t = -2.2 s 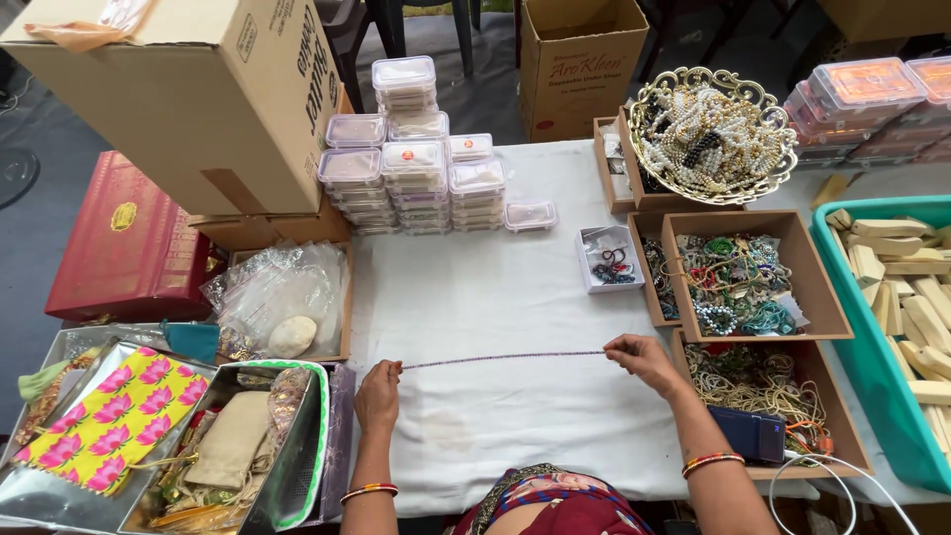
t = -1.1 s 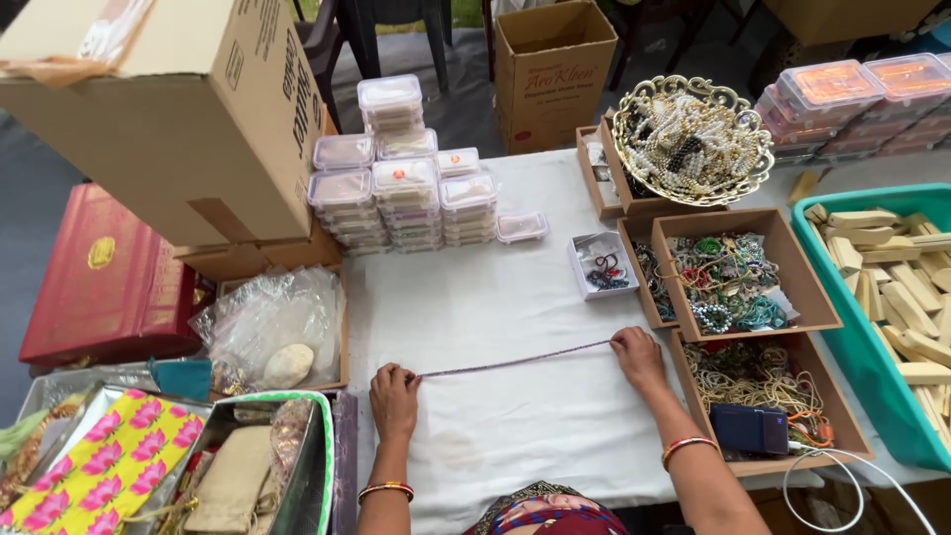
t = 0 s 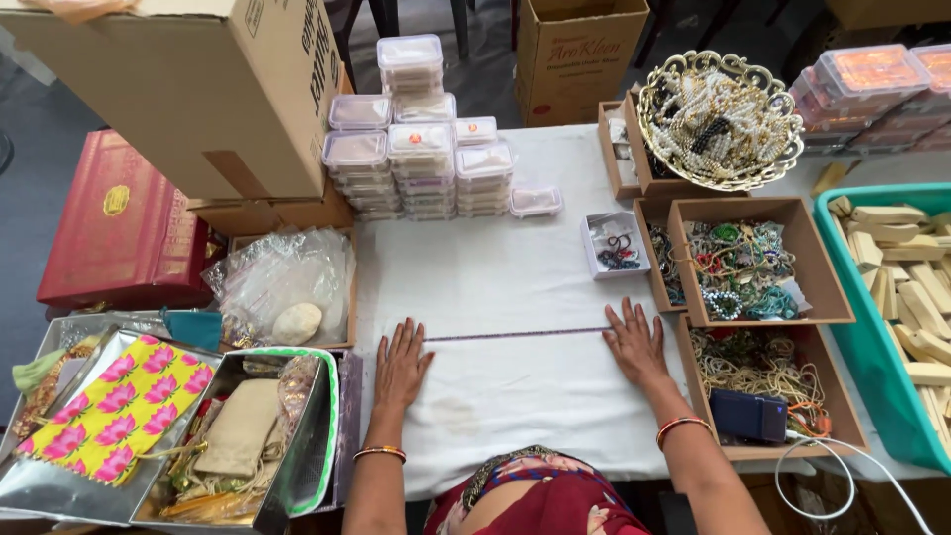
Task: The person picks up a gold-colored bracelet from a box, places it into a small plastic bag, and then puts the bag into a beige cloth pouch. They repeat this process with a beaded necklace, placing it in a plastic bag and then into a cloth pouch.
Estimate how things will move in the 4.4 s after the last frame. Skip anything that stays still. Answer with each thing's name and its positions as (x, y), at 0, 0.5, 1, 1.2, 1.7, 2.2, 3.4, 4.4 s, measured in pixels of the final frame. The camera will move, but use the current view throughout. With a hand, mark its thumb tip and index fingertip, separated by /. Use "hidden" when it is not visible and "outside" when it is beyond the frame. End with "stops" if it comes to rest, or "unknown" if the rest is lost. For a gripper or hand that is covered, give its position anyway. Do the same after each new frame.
purple beaded necklace: (517, 334) (514, 324) (513, 318) (514, 314) (521, 305) (514, 321) (513, 330) (495, 338)
left hand: (433, 350)/(420, 323) (425, 333)/(418, 319) (458, 330)/(439, 297) (451, 318)/(422, 291) (451, 325)/(435, 293) (412, 324)/(412, 325) (412, 330)/(409, 330) (443, 347)/(434, 322)
right hand: (604, 334)/(607, 307) (610, 312)/(606, 304) (546, 341)/(545, 304) (578, 326)/(586, 294) (578, 320)/(584, 291) (620, 308)/(616, 308) (610, 327)/(616, 323) (564, 340)/(570, 308)

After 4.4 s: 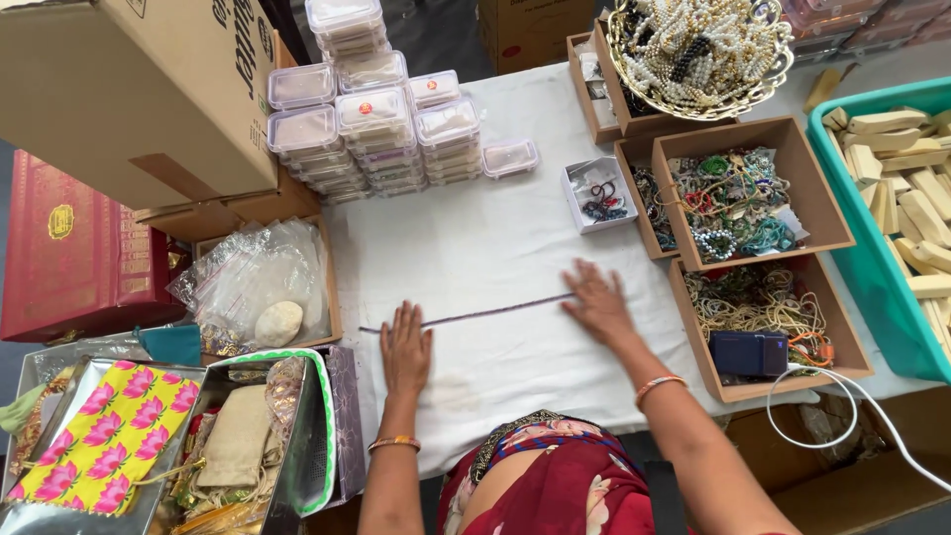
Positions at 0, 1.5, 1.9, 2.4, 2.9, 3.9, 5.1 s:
purple beaded necklace: (487, 312) (508, 311) (513, 310) (509, 295) (566, 295) (543, 331) (512, 341)
left hand: (435, 329)/(423, 304) (405, 338)/(401, 335) (393, 336)/(395, 342) (416, 331)/(404, 316) (491, 330)/(489, 321) (485, 303)/(497, 303) (505, 332)/(516, 341)
right hand: (558, 305)/(560, 272) (616, 305)/(618, 295) (636, 274)/(635, 268) (603, 287)/(610, 264) (513, 316)/(510, 307) (506, 321)/(510, 323) (521, 322)/(525, 319)

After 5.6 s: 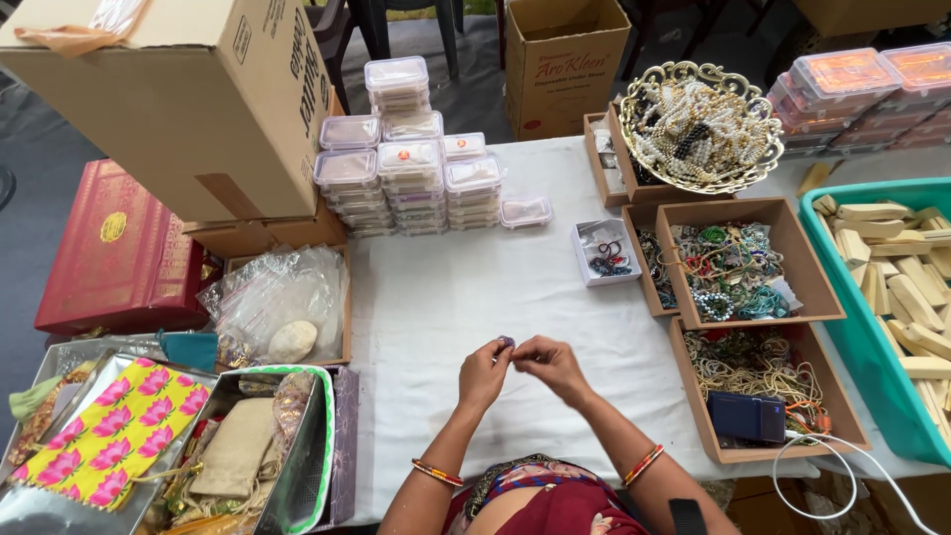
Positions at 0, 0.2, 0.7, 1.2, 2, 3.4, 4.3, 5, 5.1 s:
purple beaded necklace: (507, 346) (514, 350) (512, 350) (516, 360) (527, 351) (527, 351) (517, 358) (518, 366) (517, 368)
small clear plastic bag: hidden hidden hidden hidden hidden (258, 300) (443, 294) (494, 331) (498, 340)
left hand: (508, 344)/(508, 346) (512, 352)/(521, 361) (515, 355)/(513, 348) (512, 349)/(514, 345) (325, 296)/(326, 290) (282, 311)/(269, 302) (456, 314)/(452, 311) (505, 348)/(502, 335) (504, 348)/(501, 335)
right hand: (518, 364)/(515, 356) (524, 350)/(521, 345) (520, 356)/(518, 351) (518, 343)/(513, 330) (534, 336)/(520, 331) (535, 333)/(519, 329) (525, 334)/(511, 335) (516, 342)/(506, 348) (514, 342)/(505, 351)

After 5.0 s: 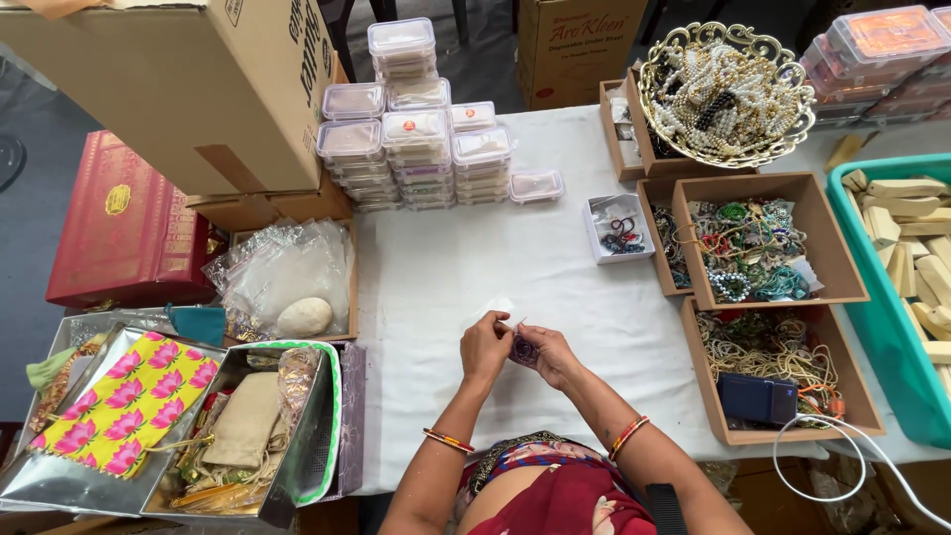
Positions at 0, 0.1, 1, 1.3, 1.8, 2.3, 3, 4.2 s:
purple beaded necklace: (525, 349) (523, 351) (531, 339) (529, 335) (548, 309) (520, 333) (512, 332) (520, 325)
small clear plastic bag: (501, 314) (504, 323) (511, 336) (512, 328) (500, 331) (512, 337) (509, 332) (520, 320)
right hand: (523, 324)/(512, 330) (521, 324)/(512, 333) (545, 311)/(527, 319) (540, 313)/(533, 308) (539, 314)/(540, 296) (517, 334)/(507, 324) (516, 337)/(514, 316) (536, 310)/(534, 303)

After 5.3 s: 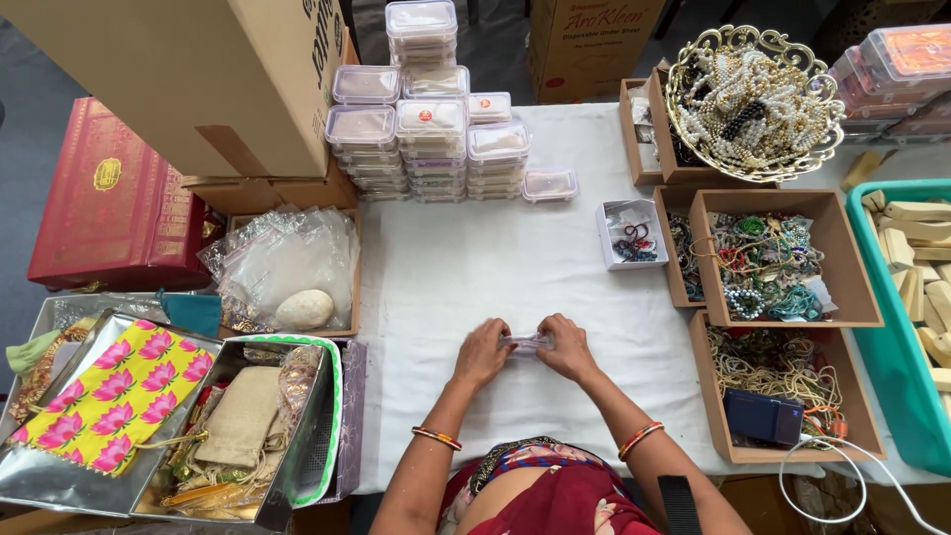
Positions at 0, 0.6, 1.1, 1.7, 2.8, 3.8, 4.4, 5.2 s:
purple beaded necklace: (525, 345) (535, 354) (544, 346) (546, 350) (554, 348) hidden hidden hidden
small clear plastic bag: (525, 343) (536, 348) (543, 343) (546, 348) (552, 346) (537, 344) (512, 360) hidden
beige cloth pouch: (241, 418) (241, 418) (254, 393) (468, 294) (465, 302) (502, 307) (507, 316) (503, 319)
left hand: (512, 345)/(503, 333) (378, 341)/(377, 322) (246, 419)/(239, 397) (461, 327)/(463, 301) (487, 334)/(492, 326) (522, 347)/(533, 325) (500, 352)/(493, 338) (503, 359)/(500, 340)
right hand: (540, 347)/(542, 327) (532, 353)/(533, 343) (544, 339)/(543, 330) (545, 342)/(546, 334) (569, 360)/(559, 344) (532, 337)/(537, 334) (525, 352)/(533, 326) (523, 333)/(522, 331)

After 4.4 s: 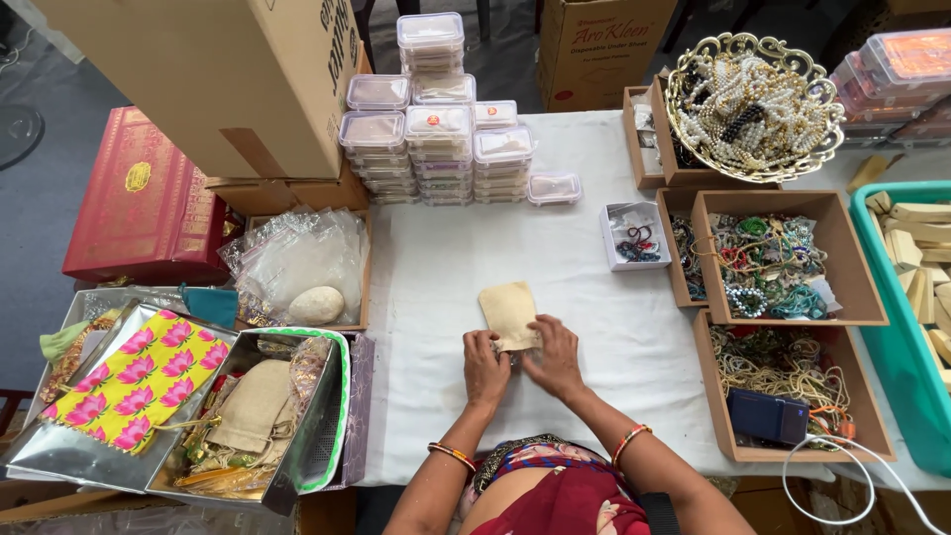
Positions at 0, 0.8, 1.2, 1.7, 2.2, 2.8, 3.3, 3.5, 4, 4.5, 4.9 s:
beige cloth pouch: (510, 315) (506, 318) (510, 319) (508, 323) (515, 340) (516, 317) stops
left hand: (503, 351)/(496, 337) (505, 357)/(502, 338) (502, 353)/(496, 338) (490, 353)/(486, 339) (504, 352)/(508, 350) (502, 340)/(500, 328) (502, 335)/(506, 332) (511, 334)/(514, 326) (512, 342)/(509, 334) stops
right hand: (527, 351)/(536, 324) (526, 332)/(524, 330) (534, 346)/(531, 323) (540, 353)/(545, 339) (539, 348)/(541, 343) (539, 334)/(540, 332) (547, 334)/(539, 337) (531, 334)/(526, 328) (529, 340)/(525, 340) (522, 347)/(522, 344) (523, 345)/(525, 343)

